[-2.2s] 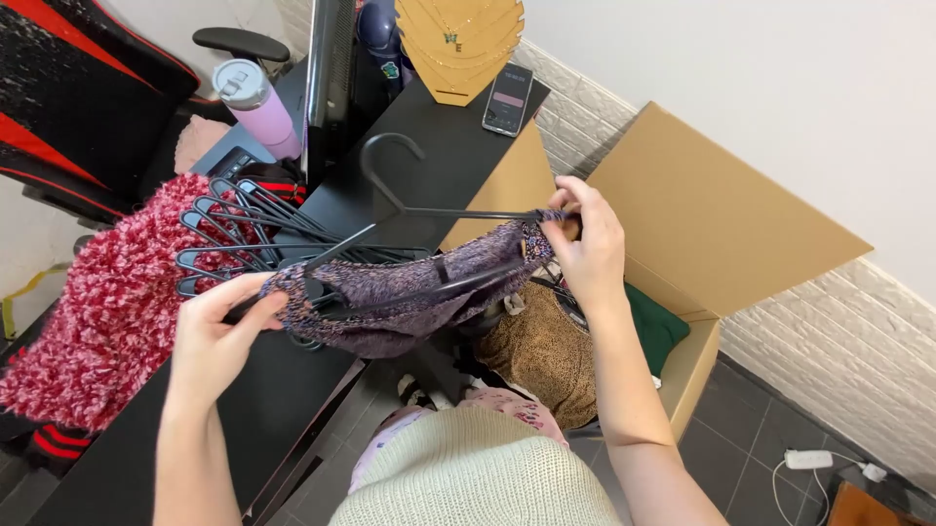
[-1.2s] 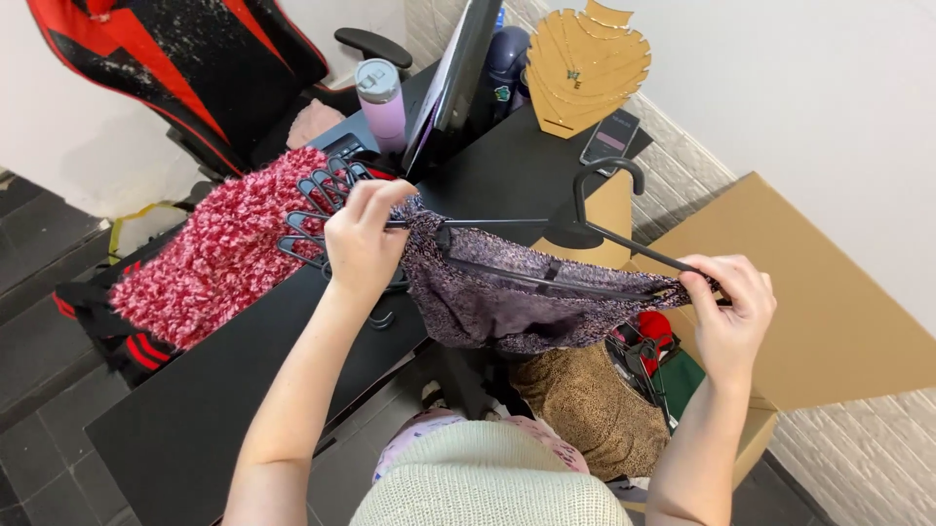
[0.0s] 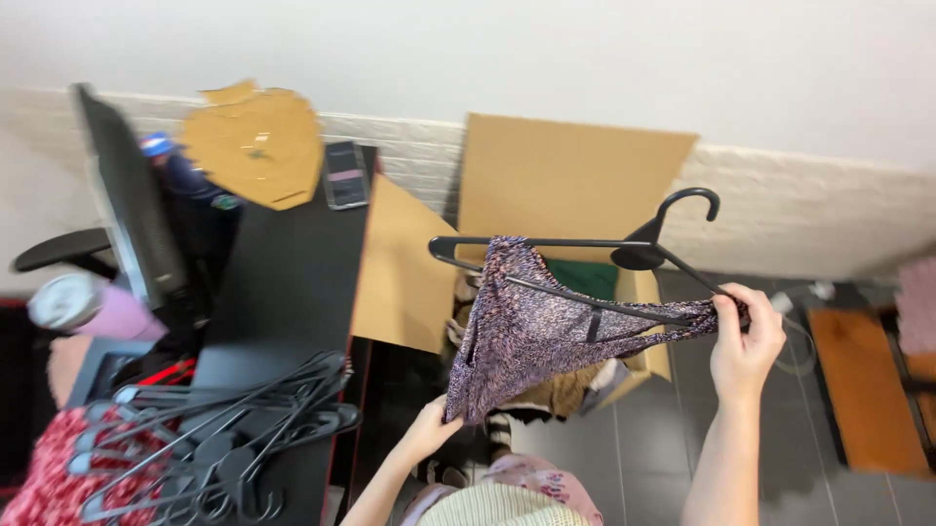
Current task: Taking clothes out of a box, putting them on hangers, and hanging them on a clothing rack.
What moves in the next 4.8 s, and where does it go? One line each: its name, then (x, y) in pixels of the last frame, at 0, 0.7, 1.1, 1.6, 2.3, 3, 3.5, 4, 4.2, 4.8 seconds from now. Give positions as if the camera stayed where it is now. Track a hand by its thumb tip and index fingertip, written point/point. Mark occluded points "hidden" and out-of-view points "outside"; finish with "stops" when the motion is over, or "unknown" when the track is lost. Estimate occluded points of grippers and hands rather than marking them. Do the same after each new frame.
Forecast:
purple speckled top on hanger: (534, 333) (550, 372) (524, 353) (522, 355) (481, 375) stops
bunch of empty black hangers: (219, 438) (219, 438) (219, 438) (219, 438) (219, 438) (277, 381) (308, 336) (319, 300) (316, 308) (236, 363)
left hand: (465, 416)/(468, 410) (487, 461)/(487, 459) (475, 418)/(465, 419) (473, 443)/(475, 439) (437, 463)/(439, 454) outside outside outside outside (400, 428)/(408, 416)
right hand: (724, 296)/(720, 291) (638, 315)/(637, 315) (579, 294)/(577, 296) (561, 302)/(564, 299) (427, 350)/(422, 352) (300, 436)/(258, 418) (323, 363)/(302, 358) (320, 318)/(302, 311) (322, 329)/(294, 314) (489, 363)/(481, 363)

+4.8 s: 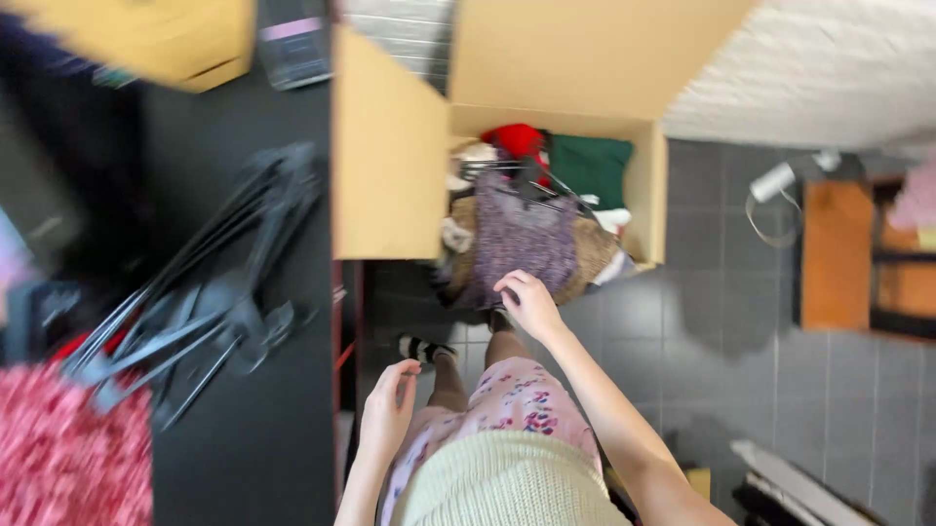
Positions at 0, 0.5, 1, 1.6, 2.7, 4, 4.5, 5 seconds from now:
purple speckled top on hanger: (522, 241) (522, 241) (523, 266) (518, 271) (519, 272) (467, 253) (545, 260) (541, 280)
bundle of clothes on hangers: (526, 241) (526, 241) (525, 250) (519, 253) (522, 247) (509, 271) (532, 244) (531, 251)
left hand: (411, 382)/(418, 366) (495, 277)/(498, 268) (532, 184)/(532, 167) (521, 173)/(523, 165) (537, 177)/(534, 159) (559, 192)/(553, 192) (552, 170)/(547, 158) (546, 203)/(543, 197)
right hand: (503, 292)/(495, 292) (563, 209)/(563, 203) (546, 187)/(542, 179) (531, 170)/(533, 168) (541, 182)/(538, 179) (522, 224)/(524, 216) (554, 196)/(550, 188) (562, 197)/(554, 197)

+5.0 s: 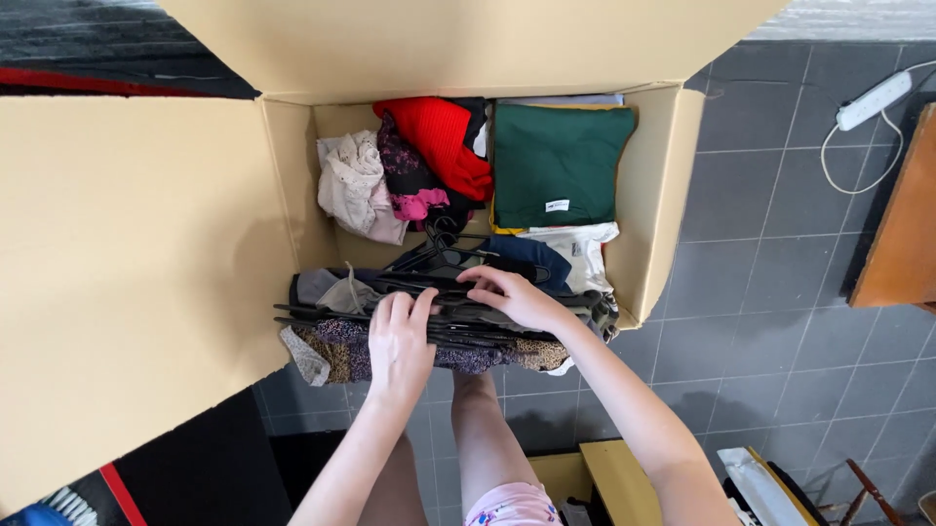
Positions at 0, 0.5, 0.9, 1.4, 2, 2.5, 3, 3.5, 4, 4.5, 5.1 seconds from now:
purple speckled top on hanger: (465, 357) (360, 367) (337, 394) (336, 419) (319, 468) outside outside outside outside outside outside
bundle of clothes on hangers: (446, 321) (447, 331) (435, 363) (428, 376) (427, 409) outside outside outside outside outside outside
blue T-shirt with chest logo: (529, 260) (529, 260) (529, 260) (535, 281) (416, 358) outside outside outside outside outside outside
sheer pink striped top: hidden (455, 303) (455, 303) (415, 325) outside hidden hidden hidden hidden hidden outside
navy top with white lettering: hidden hidden (445, 329) (430, 358) (425, 393) hidden hidden hidden hidden hidden hidden
left hand: (434, 309)/(431, 295) (442, 338)/(441, 330) (422, 424)/(450, 389) (417, 435)/(447, 399) (408, 482)/(439, 448) outside outside outside outside outside outside
right hand: (465, 295)/(458, 282) (456, 321)/(454, 314) (464, 274)/(476, 233) (468, 284)/(474, 245) (480, 339)/(483, 325) outside outside outside outside outside outside

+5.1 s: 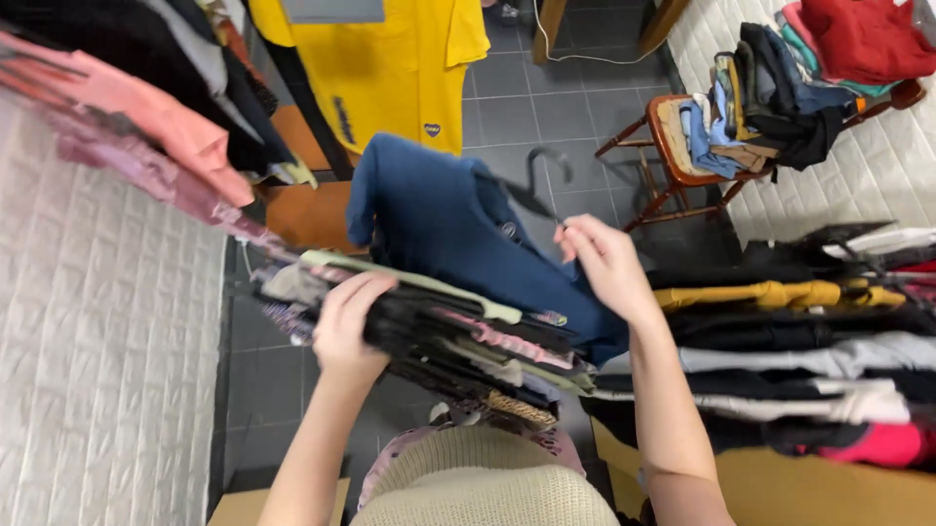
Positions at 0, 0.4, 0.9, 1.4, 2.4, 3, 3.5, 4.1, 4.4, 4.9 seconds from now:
purple speckled top on hanger: (292, 321) (307, 218) (313, 185) (339, 158) (391, 105) (434, 114) (434, 189) (253, 316) (139, 343) hidden
bundle of clothes on hangers: (431, 343) (438, 201) (396, 136) (352, 104) (433, 77) (475, 68) (450, 128) (290, 223) (207, 245) (92, 221)
blue T-shirt with chest logo: (468, 241) (518, 167) (430, 80) (348, 19) (379, 22) stops
light green tank top: (417, 285) (392, 163) (351, 124) (302, 106) (387, 61) (441, 51) (403, 98) (233, 227) (155, 240) (43, 225)
black and pale grey top: hidden hidden hidden hidden hidden (421, 63) (406, 129) hidden hidden hidden
sheer pink striped top: (505, 339) (498, 181) (432, 96) (382, 67) (369, 74) (456, 60) (427, 127) (265, 228) (187, 238) (85, 217)
pink lace bralette: (161, 178) (161, 178) (161, 178) (161, 178) (161, 178) (161, 178) (161, 178) (161, 178) (161, 178) (136, 152)
coral pink top: (154, 124) (154, 124) (154, 124) (154, 124) (154, 124) (154, 124) (154, 124) (154, 124) (154, 124) (115, 76)
left hand: (385, 296)/(393, 276) (362, 190)/(368, 170) (335, 139)/(334, 119) (311, 121)/(295, 109) (401, 58)/(401, 53) (447, 74)/(452, 76) (419, 153)/(415, 135) (263, 260)/(252, 228) (184, 282)/(166, 244) (46, 253)/(50, 232)
right hand: (568, 229)/(556, 242) (569, 60)/(560, 73) outside outside (436, 35)/(435, 51) outside/(469, 3) (442, 67)/(436, 75) (280, 161)/(272, 183) (90, 90)/(85, 87) (115, 70)/(118, 76)

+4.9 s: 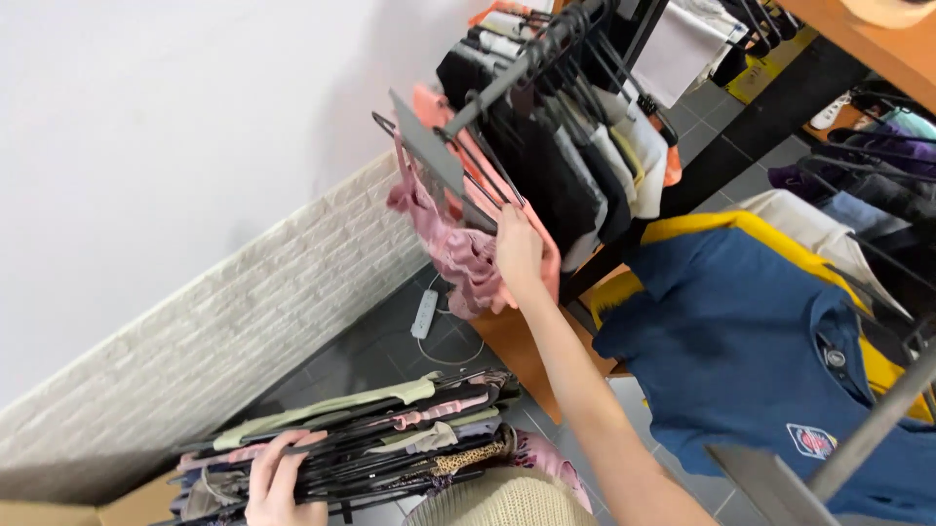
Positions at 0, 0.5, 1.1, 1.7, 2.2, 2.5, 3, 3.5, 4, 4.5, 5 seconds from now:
purple speckled top on hanger: hidden hidden (314, 289) (313, 277) (296, 287) (293, 280) (310, 262) (316, 264) (300, 293) (295, 287) (319, 251)
bundle of clothes on hangers: (358, 446) (395, 333) (416, 280) (415, 292) (392, 282) (398, 274) (406, 266) (418, 280) (398, 291) (396, 281) (412, 269)
light green tank top: (329, 409) (360, 301) (394, 241) (508, 244) (479, 152) (503, 150) (560, 137) stops
black and pale grey top: hidden hidden hidden (391, 178) (398, 167) (403, 159) (411, 147) (463, 190) (477, 151) (490, 132) (466, 85)
sheer pink striped top: (358, 434) (432, 338) (346, 275) (424, 293) (400, 288) (406, 279) (342, 250) (428, 279) (410, 292) (413, 275) (434, 259)
pink lace bralette: (456, 248) (509, 176) (491, 95) (491, 95) hidden hidden hidden hidden hidden hidden hidden
coral pink top: (505, 212) (547, 132) (599, 209) stops
left hand: (305, 448)/(324, 438) (346, 334)/(350, 324) (395, 264)/(412, 253) (363, 290)/(406, 254) (371, 267)/(377, 251) (369, 256)/(376, 240) (382, 236)/(403, 224) (397, 248)/(405, 247) (371, 276)/(393, 260) (365, 270)/(390, 241) (404, 235)/(426, 221)
right hand: (508, 218)/(506, 219) (589, 121)/(586, 131) (468, 262)/(458, 251) (547, 215)/(538, 199) (540, 156)/(529, 128) (573, 118)/(566, 99) (462, 248)/(458, 252) (565, 235)/(556, 236) (531, 141)/(526, 131) (561, 144)/(559, 127) (493, 254)/(486, 255)

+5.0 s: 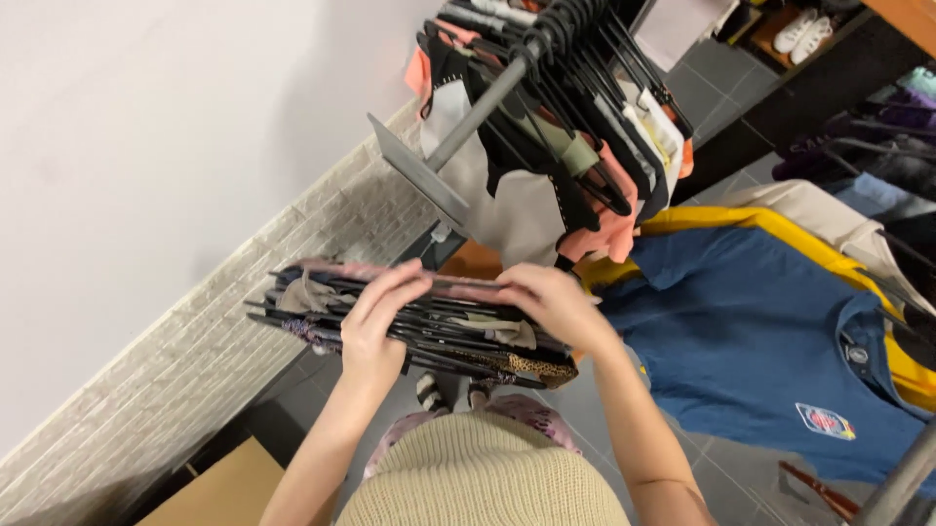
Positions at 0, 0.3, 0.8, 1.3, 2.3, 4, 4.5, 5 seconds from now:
purple speckled top on hanger: (310, 335) (309, 342) (297, 364) (298, 370) (309, 347) hidden hidden hidden
bundle of clothes on hangers: (417, 324) (435, 346) (413, 353) (407, 340) (435, 351) hidden hidden (520, 339)
sheer pink striped top: (431, 282) (511, 270) (477, 162) (493, 175) stops
navy top with white lettering: hidden hidden (411, 321) (424, 306) (484, 282) (752, 481) (821, 426) (792, 384)
left hand: (405, 293)/(432, 281) (398, 302)/(422, 299) (368, 352)/(408, 332) (387, 304)/(410, 307) (389, 310)/(415, 304) unknown
right hand: (503, 289)/(494, 288) (579, 257)/(574, 246) (535, 139)/(514, 105) (537, 181)/(554, 167) (566, 263)/(558, 279) (872, 496)/(881, 485) (916, 457)/(924, 439) outside

